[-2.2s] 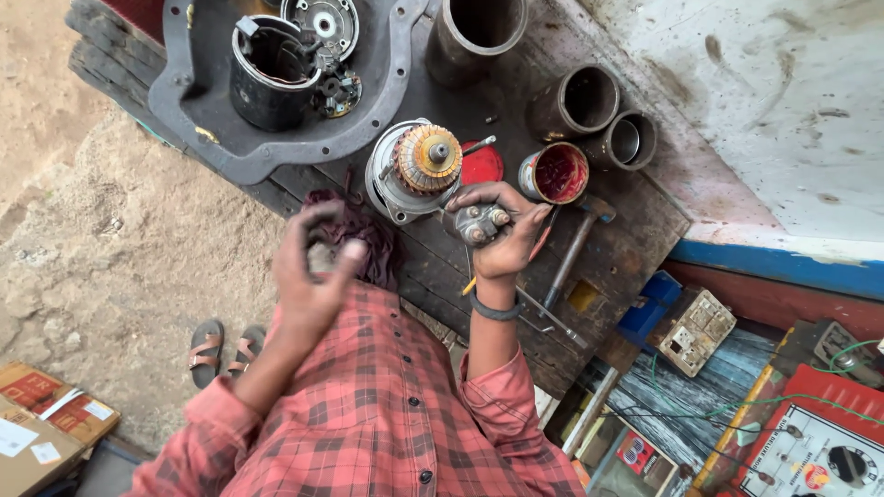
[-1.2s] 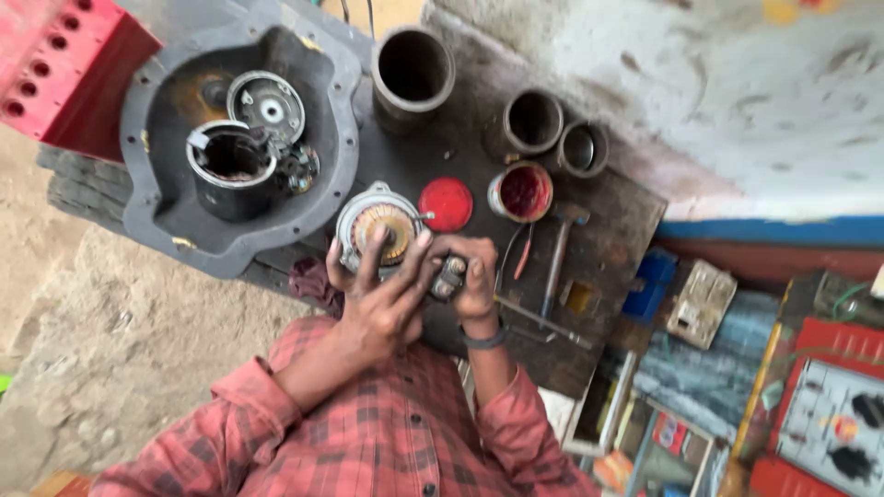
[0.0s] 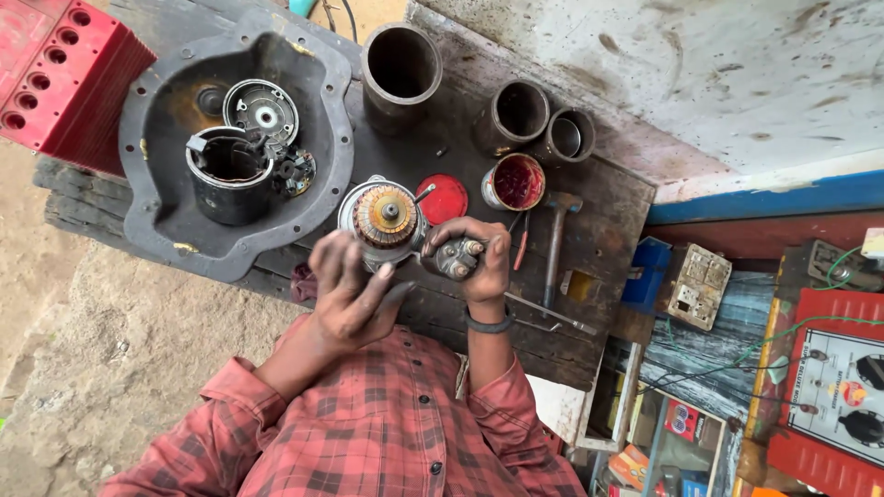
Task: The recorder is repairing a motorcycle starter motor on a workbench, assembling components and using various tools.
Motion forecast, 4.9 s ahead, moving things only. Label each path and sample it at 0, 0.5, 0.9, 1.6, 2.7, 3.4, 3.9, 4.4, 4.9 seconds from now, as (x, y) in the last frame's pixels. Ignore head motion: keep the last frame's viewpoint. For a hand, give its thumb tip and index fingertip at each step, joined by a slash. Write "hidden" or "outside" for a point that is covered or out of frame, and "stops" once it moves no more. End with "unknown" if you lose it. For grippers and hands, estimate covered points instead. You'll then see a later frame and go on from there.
left hand: (402, 284)/(388, 266) (389, 256)/(358, 185) (390, 256)/(362, 192) (359, 256)/(349, 199) (369, 259)/(347, 198) (389, 259)/(383, 189) (396, 255)/(383, 184) (386, 259)/(396, 182) (394, 251)/(391, 179)
right hand: (505, 241)/(438, 244) (512, 242)/(439, 250) (513, 240)/(441, 246) (522, 232)/(452, 238) (520, 234)/(454, 238) (512, 238)/(452, 239) (518, 238)/(457, 238) (524, 240)/(462, 232) (527, 241)/(465, 231)

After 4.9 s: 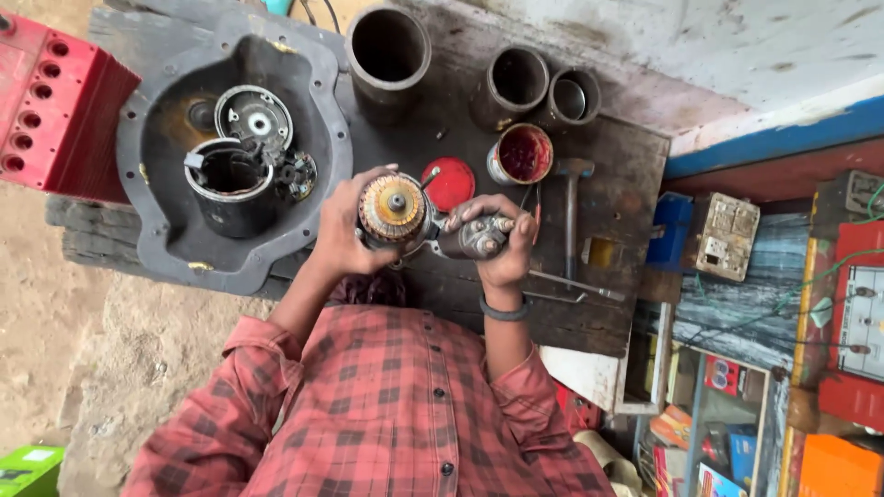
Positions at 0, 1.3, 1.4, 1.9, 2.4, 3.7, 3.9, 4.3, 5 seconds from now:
black cylindrical starter solenoid: (477, 236) (464, 239) (470, 239) (471, 234) (490, 219) (550, 222) (544, 219) (531, 211) (528, 212)
left hand: (400, 245)/(388, 171) (409, 252)/(381, 179) (402, 268)/(347, 199) (425, 301)/(425, 278) (449, 276)/(446, 223) (448, 307)/(438, 226) (438, 320)/(445, 226) (427, 331)/(451, 231) (420, 332)/(452, 231)
right hand: (536, 218)/(471, 216) (511, 226)/(438, 235) (523, 232)/(460, 219) (476, 249)/(475, 207) (472, 236)/(513, 188) (605, 201)/(549, 196) (592, 207)/(555, 190) (573, 198)/(542, 184) (564, 189)/(537, 178)

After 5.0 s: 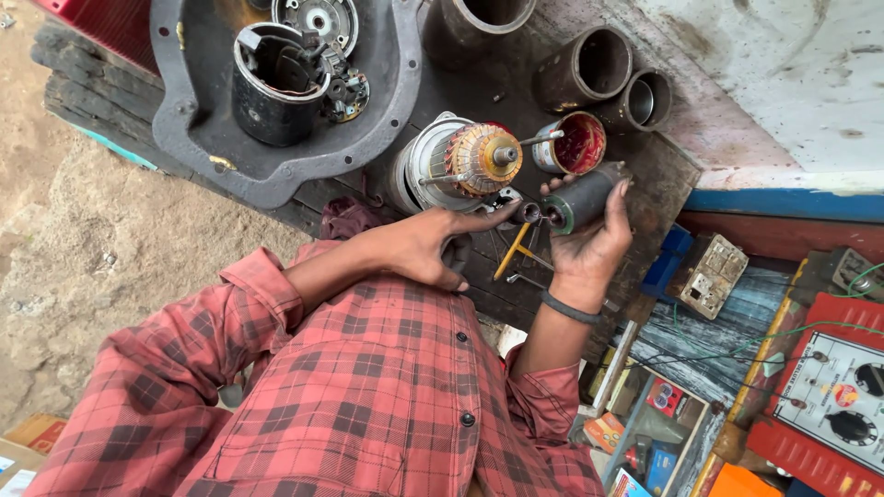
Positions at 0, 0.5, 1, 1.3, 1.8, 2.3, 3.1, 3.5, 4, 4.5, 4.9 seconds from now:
black cylindrical starter solenoid: (583, 199) (579, 193) (562, 206) (549, 209) (520, 200) (532, 203) (521, 187) (512, 132) (536, 107) (522, 129) (495, 158)
starter armature with silver drive housing: (463, 163) (456, 162) (456, 162) (455, 159) (446, 150) (444, 159) (395, 99) stops
left hand: (454, 288)/(516, 195) (451, 289)/(510, 196) (450, 287)/(505, 202) (448, 284)/(497, 200) (423, 263)/(448, 221) (454, 246)/(464, 210) (403, 283)/(401, 258) (354, 305)/(347, 292) (370, 339)/(365, 321) (362, 336)/(357, 327) (361, 336)/(353, 328)
right hand: (631, 186)/(600, 168) (616, 196)/(616, 155) (563, 231)/(603, 167) (539, 241)/(583, 178) (507, 228)/(548, 174) (501, 212)/(553, 176) (506, 192)/(572, 148) (514, 129)/(532, 100) (537, 97)/(551, 75) (504, 126)/(542, 85) (465, 163)/(533, 106)

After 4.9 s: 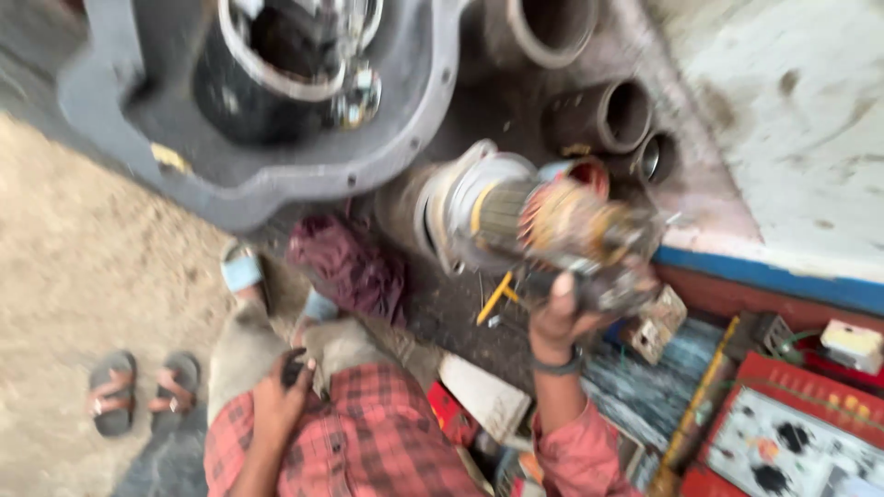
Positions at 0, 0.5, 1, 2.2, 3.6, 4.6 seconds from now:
black cylindrical starter solenoid: (597, 287) (595, 320) (613, 334) (608, 316) (601, 317) (596, 309)
black cylindrical motor casing: (276, 62) (276, 62) (276, 62) outside outside outside
left hand: (311, 365)/(301, 351) (654, 460)/(699, 390) (599, 361)/(616, 278) (324, 20)/outside outside (344, 31)/(354, 12)
right hand: (567, 278)/(650, 262) (546, 286)/(623, 284) (556, 284)/(635, 298) (555, 277)/(632, 307) (558, 278)/(622, 303) (540, 268)/(613, 299)

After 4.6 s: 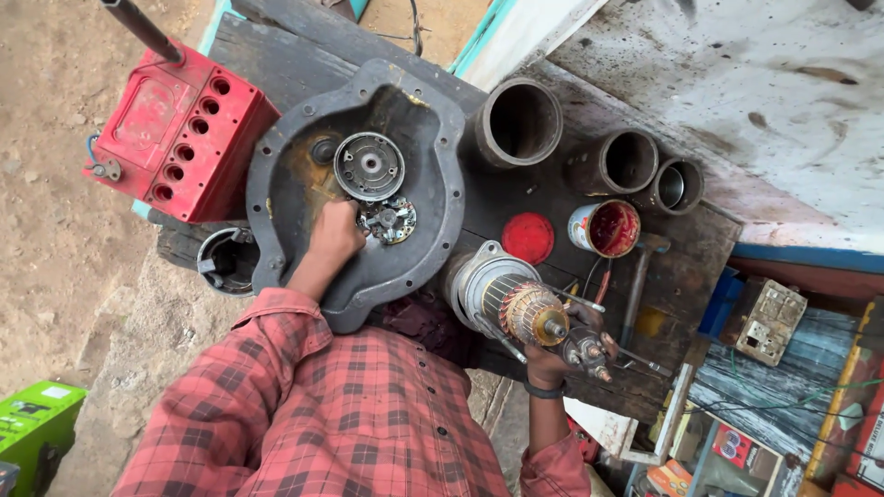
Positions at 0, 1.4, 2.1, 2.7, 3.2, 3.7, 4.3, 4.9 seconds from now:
black cylindrical starter solenoid: (583, 347) (590, 337) (616, 337) (641, 336) (627, 337) (638, 329) (622, 329) (630, 332)
small metal screw: hidden hidden hidden (678, 377) (604, 325) (594, 321) (581, 316) (568, 306)
left hand: (354, 228)/(354, 212) (578, 468)/(646, 441) (656, 355)/(668, 335) (639, 340)/(641, 331) (642, 347)/(625, 326) (635, 342)/(637, 318) (621, 338)/(629, 311) (629, 338)/(637, 316)
right hand: (522, 336)/(601, 329) (554, 323)/(608, 321) (543, 321)/(567, 298) (671, 387)/(720, 343) (606, 317)/(611, 311) (576, 308)/(584, 305) (573, 312)/(589, 318) (562, 308)/(573, 312)

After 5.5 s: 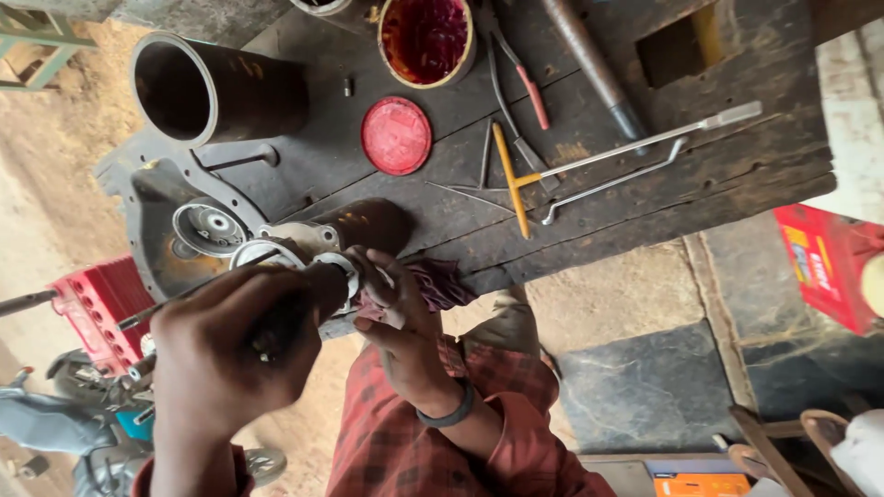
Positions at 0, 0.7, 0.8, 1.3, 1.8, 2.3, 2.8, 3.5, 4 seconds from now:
black cylindrical starter solenoid: (297, 311) (303, 299) (309, 302) (307, 295) (299, 284) (303, 282) (304, 281) (307, 278) (326, 285)
left hand: (306, 304)/(300, 277) (314, 301)/(314, 278) (315, 312)/(318, 291) (316, 301)/(318, 271) (306, 288)/(299, 269) (307, 280)/(300, 261) (313, 279)/(300, 265) (316, 272)/(305, 254) (332, 281)/(325, 261)
right hand: (360, 328)/(370, 251) (347, 339)/(359, 242) (347, 338)/(360, 239) (341, 347)/(360, 243) (342, 348)/(363, 240) (337, 350)/(361, 237) (339, 350)/(363, 241) (356, 264)/(353, 246) (352, 262)/(356, 252)

